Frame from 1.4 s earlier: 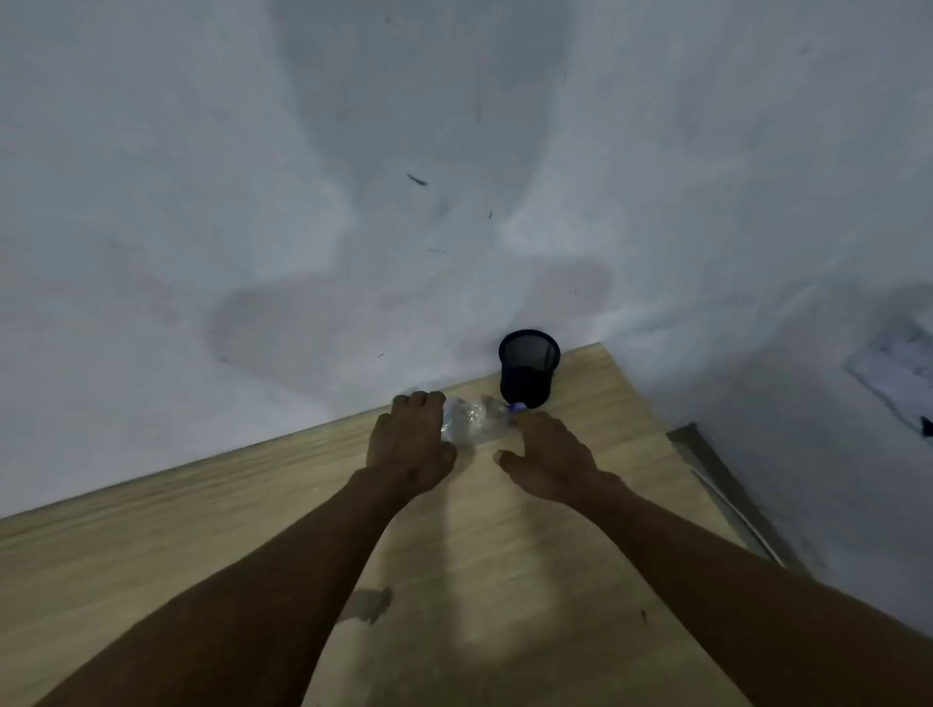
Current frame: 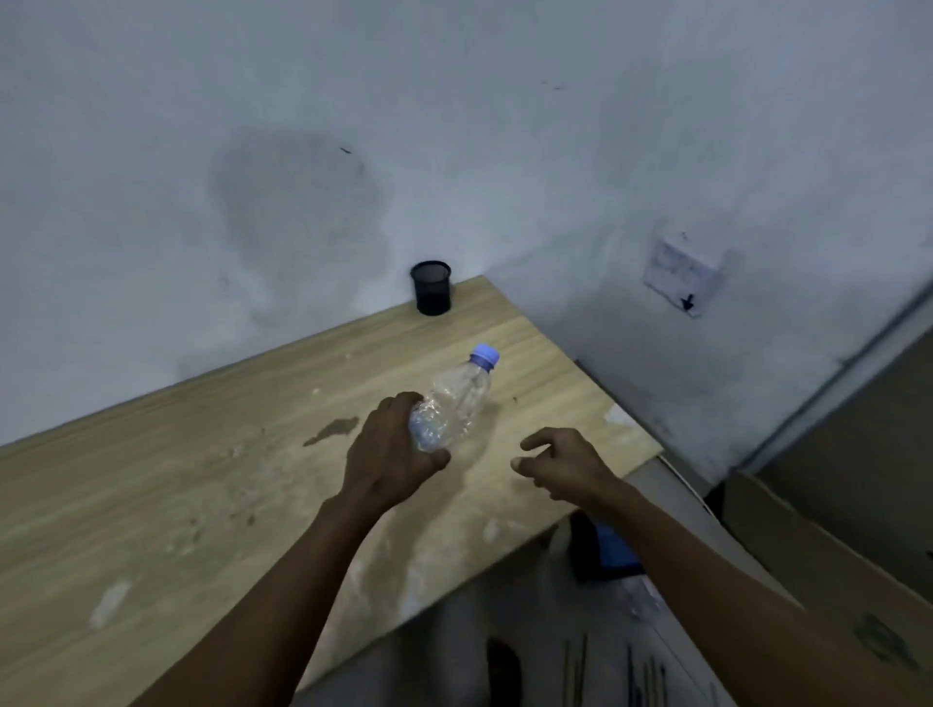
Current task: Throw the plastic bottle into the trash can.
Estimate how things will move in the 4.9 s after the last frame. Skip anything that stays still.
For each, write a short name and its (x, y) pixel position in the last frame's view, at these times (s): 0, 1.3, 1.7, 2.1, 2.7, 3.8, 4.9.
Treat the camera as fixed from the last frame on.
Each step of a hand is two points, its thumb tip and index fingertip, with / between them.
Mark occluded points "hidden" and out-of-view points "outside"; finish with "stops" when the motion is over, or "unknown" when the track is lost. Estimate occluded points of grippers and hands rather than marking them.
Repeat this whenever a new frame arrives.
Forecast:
clear plastic bottle with blue cap: (452, 402) (781, 568) (724, 580) (682, 567) (638, 542) (631, 539) hidden
blue trash can swing lid: (615, 547) (615, 547) (615, 547) (615, 547) (628, 538) (626, 512) (634, 537)
left hand: (449, 456)/(422, 401) (805, 628)/(747, 570) (738, 623)/(694, 574) (683, 600)/(665, 564) (636, 564)/(636, 540) (638, 554)/(617, 536) (627, 536)/(614, 515)
right hand: (509, 461)/(520, 452) (855, 613)/(849, 603) (777, 602)/(776, 594) (707, 575)/(705, 567) (645, 550)/(633, 517) (651, 525)/(643, 515) (658, 517)/(647, 508)

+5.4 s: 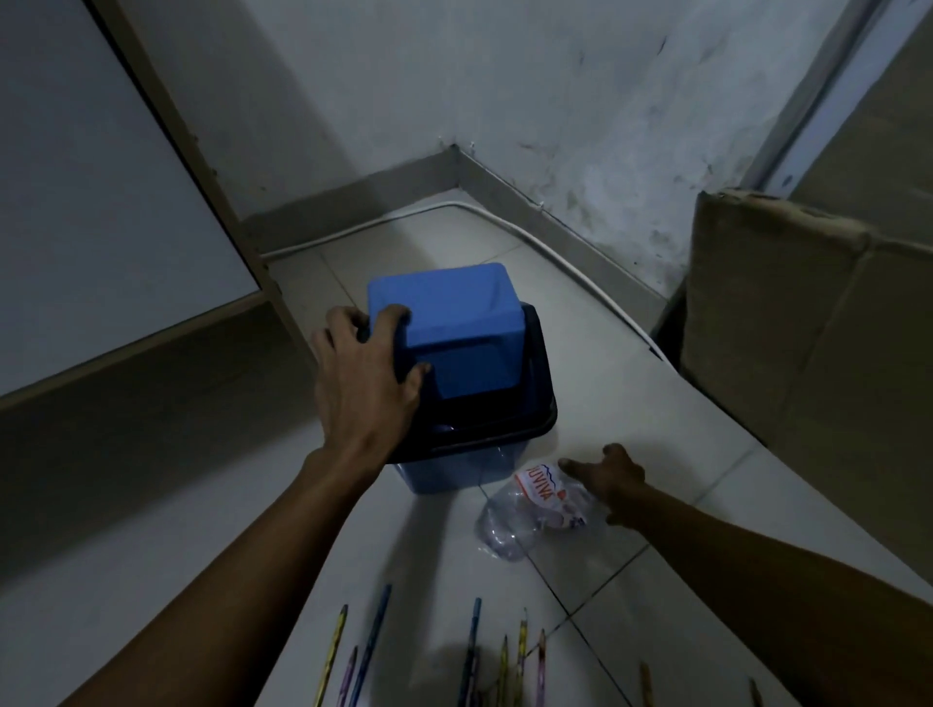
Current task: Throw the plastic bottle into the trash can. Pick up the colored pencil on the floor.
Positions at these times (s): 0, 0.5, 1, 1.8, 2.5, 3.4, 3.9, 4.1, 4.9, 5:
crushed plastic bottle with red and white label: (538, 507) (501, 538) (516, 528) (458, 427) (441, 445) hidden hidden hidden hidden hidden
blue trash can swing lid: (449, 324) (444, 304) (441, 310) (434, 300) (430, 307) (453, 396) stops
bunch of mostly blue and pink pencils: (357, 653) (357, 653) (357, 653) (357, 653) (357, 653) (357, 653) (357, 653) (357, 653) (298, 681) (301, 677)
left hand: (428, 364)/(402, 313) (421, 364)/(398, 312) (418, 368)/(398, 316) (396, 373)/(389, 319) (400, 371)/(385, 320) (372, 438)/(345, 393) (336, 634)/(324, 656) (342, 635)/(327, 654) (311, 654)/(314, 675) (320, 647)/(323, 666)
right hand: (559, 466)/(603, 455) (536, 531)/(544, 482) (540, 538)/(549, 459) (490, 433)/(461, 395) (445, 439)/(452, 425) (513, 498)/(515, 464) (449, 620)/(450, 602) (427, 627)/(430, 617) (377, 619)/(394, 627) (381, 622)/(400, 636)

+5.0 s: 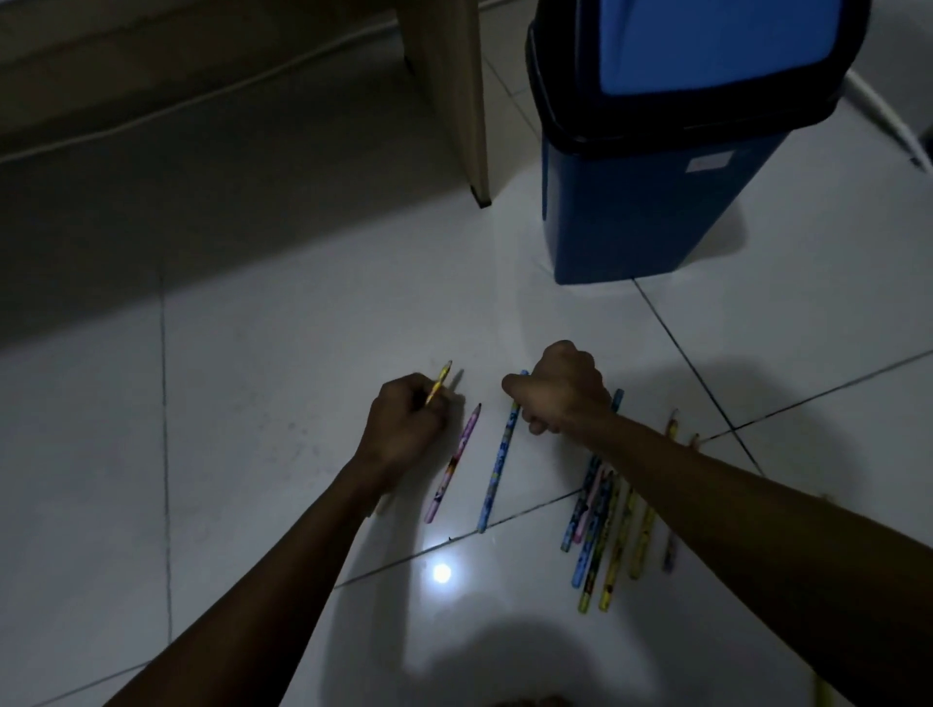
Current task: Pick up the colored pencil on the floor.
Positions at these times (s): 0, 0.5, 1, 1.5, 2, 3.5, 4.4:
bunch of mostly blue and pink pencils: (415, 430) (420, 437) (447, 432) (572, 410) (580, 430) (550, 414) (611, 470)
bunch of mostly yellow pencils: (639, 522) (639, 522) (639, 522) (639, 522) (654, 503) (664, 505) (849, 558)
left hand: (447, 388)/(448, 407) (464, 403)/(467, 420) (477, 406)/(462, 420) (635, 419)/(584, 416) (613, 454)/(590, 423) (572, 386)/(567, 393) (640, 482)/(615, 469)
right hand: (511, 384)/(528, 403) (482, 387)/(486, 405) (619, 391)/(625, 399) (697, 451)/(708, 467) (637, 452)/(685, 461) (637, 490)/(643, 472) (792, 474)/(799, 479)

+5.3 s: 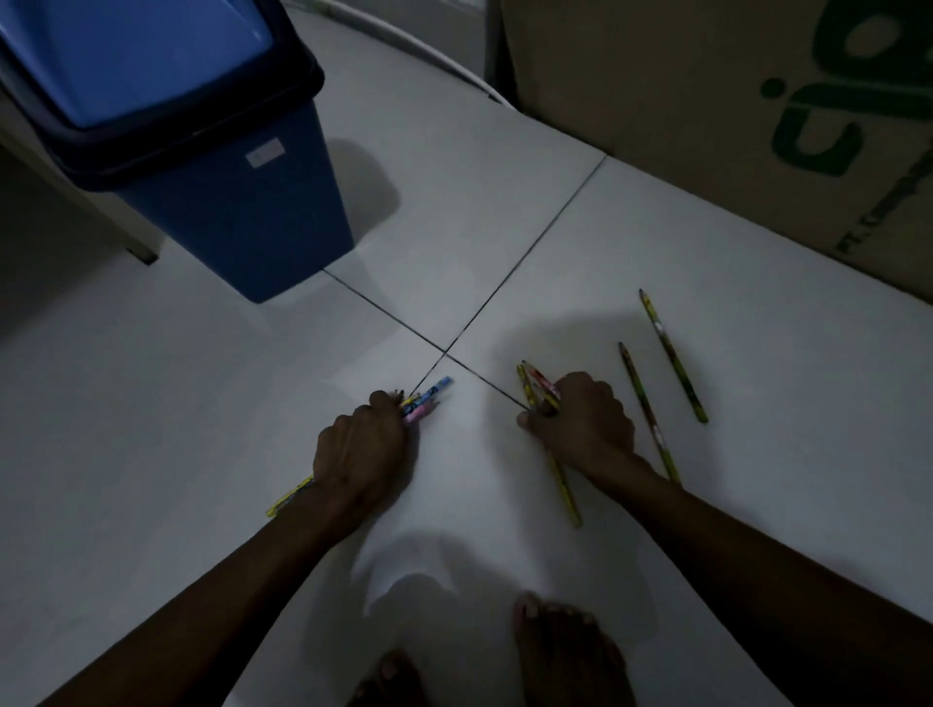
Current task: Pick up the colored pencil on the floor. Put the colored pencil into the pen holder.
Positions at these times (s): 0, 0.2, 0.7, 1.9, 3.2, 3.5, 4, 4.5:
bunch of mostly blue and pink pencils: (376, 440) (381, 409) (477, 395) (455, 350) hidden hidden hidden hidden
bunch of mostly yellow pencils: (554, 420) (557, 411) (655, 398) (685, 338) hidden hidden hidden hidden
left hand: (407, 410)/(381, 409) (406, 382)/(401, 408) (497, 362)/(497, 370) (497, 305)/(498, 329) unknown
right hand: (517, 412)/(553, 400) (530, 393)/(554, 405) (637, 353)/(639, 357) (666, 327)/(687, 322) unknown

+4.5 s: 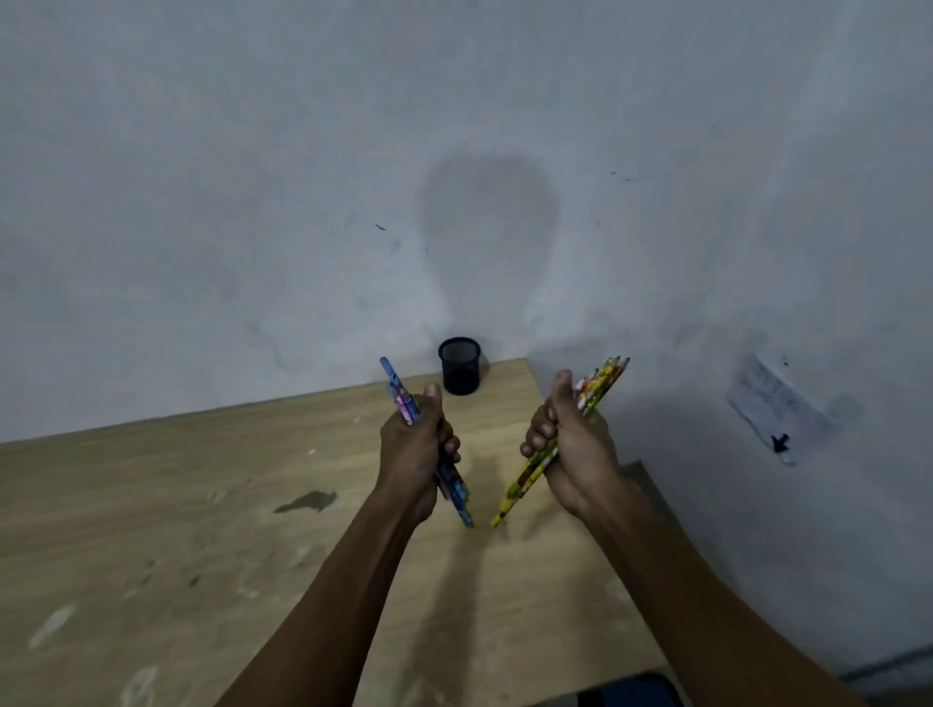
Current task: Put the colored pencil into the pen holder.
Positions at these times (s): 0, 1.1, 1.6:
bunch of mostly blue and pink pencils: (429, 443) (447, 315) (447, 333)
bunch of mostly yellow pencils: (561, 437) (482, 309) (475, 325)
left hand: (436, 387)/(432, 423) (455, 303)/(461, 317) (453, 321)/(459, 336)
right hand: (558, 371)/(557, 416) (462, 303)/(453, 310) (462, 312)/(457, 318)

